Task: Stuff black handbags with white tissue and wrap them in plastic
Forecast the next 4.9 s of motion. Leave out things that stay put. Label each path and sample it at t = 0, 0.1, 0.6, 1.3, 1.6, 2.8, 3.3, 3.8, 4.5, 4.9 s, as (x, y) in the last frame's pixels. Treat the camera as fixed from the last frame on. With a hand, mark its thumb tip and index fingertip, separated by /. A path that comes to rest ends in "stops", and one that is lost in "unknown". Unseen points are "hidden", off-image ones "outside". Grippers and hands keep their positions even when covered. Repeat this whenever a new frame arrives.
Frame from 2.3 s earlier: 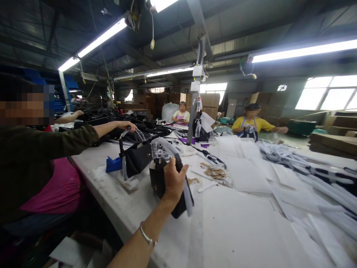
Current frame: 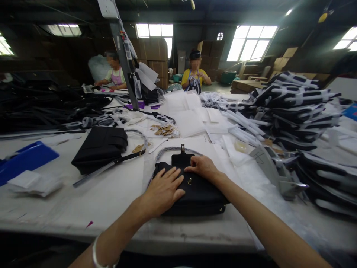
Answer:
black handbag with gold clasp: (190, 188) (188, 190) (188, 187) (187, 187) (181, 188) (184, 176) (184, 176) (189, 186) (189, 188) (186, 192)
white tissue sheet: (190, 124) (190, 124) (190, 124) (190, 124) (190, 124) (190, 124) (187, 122) (186, 123) (195, 179) (186, 175)
left hand: (182, 192)/(185, 177) (181, 194)/(183, 181) (182, 209)/(185, 184) (184, 220)/(181, 188) (174, 207)/(172, 183) unknown
right hand: (186, 168)/(192, 166) (188, 167)/(190, 166) (201, 210)/(190, 186) (179, 198)/(182, 177) (178, 199)/(182, 176) (183, 123)/(182, 126) (180, 126)/(182, 126) (194, 125)/(195, 126) (188, 210)/(181, 188) (185, 212)/(176, 184)

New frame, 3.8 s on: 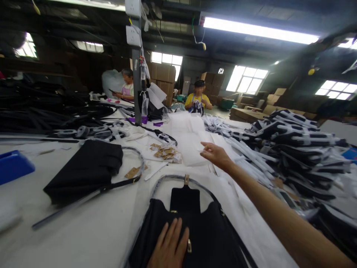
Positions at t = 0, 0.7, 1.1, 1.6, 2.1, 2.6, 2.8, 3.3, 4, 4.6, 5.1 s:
black handbag with gold clasp: (189, 234) (192, 244) (188, 251) (190, 257) (189, 249) stops
white tissue sheet: (194, 150) (206, 239) (193, 231) (192, 244) (189, 236) (193, 237) (193, 237) (190, 236) (191, 239) (189, 244) (191, 246)
left hand: (186, 256)/(194, 235) (176, 253)/(168, 235) (152, 235)/(143, 221) (152, 258)/(141, 243) outside/(190, 250) outside/(196, 266) outside (188, 261)/(194, 249) outside/(192, 242) outside/(202, 265) outside/(201, 265)
right hand: (203, 155)/(203, 156) outside/(184, 249) outside/(179, 243) outside/(179, 253) outside/(192, 243) outside/(189, 266) outside/(190, 258) (196, 264)/(191, 261) outside/(181, 264) (202, 251)/(202, 264) (187, 205)/(187, 208)

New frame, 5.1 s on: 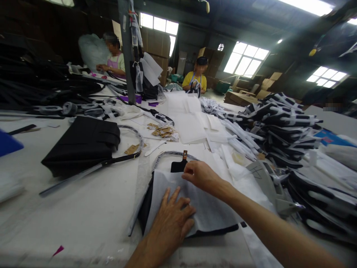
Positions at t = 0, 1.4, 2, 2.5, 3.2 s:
white tissue sheet: (189, 201) (184, 198) (186, 203) (182, 205) (184, 207)
left hand: (192, 221)/(197, 212) (190, 192)/(181, 184) (184, 196)/(183, 179) (186, 198)/(181, 187) (166, 182)/(173, 181)
right hand: (186, 173)/(186, 175) (188, 172)/(191, 157) (188, 181)/(184, 176) (185, 199)/(183, 194) (194, 211)/(187, 208)

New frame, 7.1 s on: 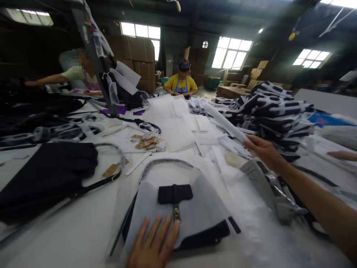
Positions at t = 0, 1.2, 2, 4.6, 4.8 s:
black handbag with gold clasp: hidden (177, 222) (176, 217) (178, 218) (174, 214)
flat white foam strip: hidden hidden hidden (174, 189) (173, 217)
right hand: (243, 143)/(240, 138) (199, 258)/(180, 242) (208, 238)/(189, 230) (207, 199)/(190, 180) (212, 233)/(187, 215)

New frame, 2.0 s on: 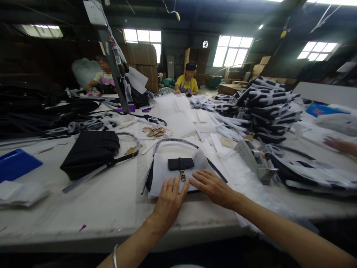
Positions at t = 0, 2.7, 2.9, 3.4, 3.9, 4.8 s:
flat white foam strip: hidden (179, 153) (179, 171) (178, 173) (178, 174) (182, 177)
left hand: (177, 192)/(188, 179) (183, 190)/(188, 181) (185, 190)/(189, 180) (182, 191)/(187, 188) (182, 187)/(190, 181) (184, 185)/(186, 173)
right hand: (204, 185)/(190, 180) (202, 157)/(190, 147) (206, 178)/(188, 169) (204, 181)/(187, 179) (202, 184)/(184, 175) (203, 199)/(189, 193)

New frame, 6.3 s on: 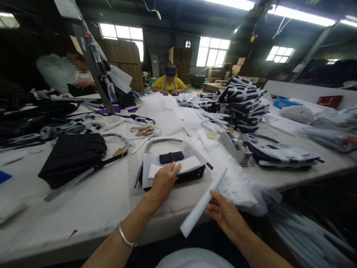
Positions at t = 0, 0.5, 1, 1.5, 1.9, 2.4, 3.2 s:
flat white foam strip: (175, 167) (174, 169) (174, 170) (174, 169) (171, 167) (170, 170) (167, 170)
right hand: (210, 190)/(211, 195) (180, 182)/(178, 180) (198, 177)/(191, 171) (211, 171)/(216, 164) (201, 166)/(202, 170) (192, 164)/(191, 166) (190, 167)/(188, 169)

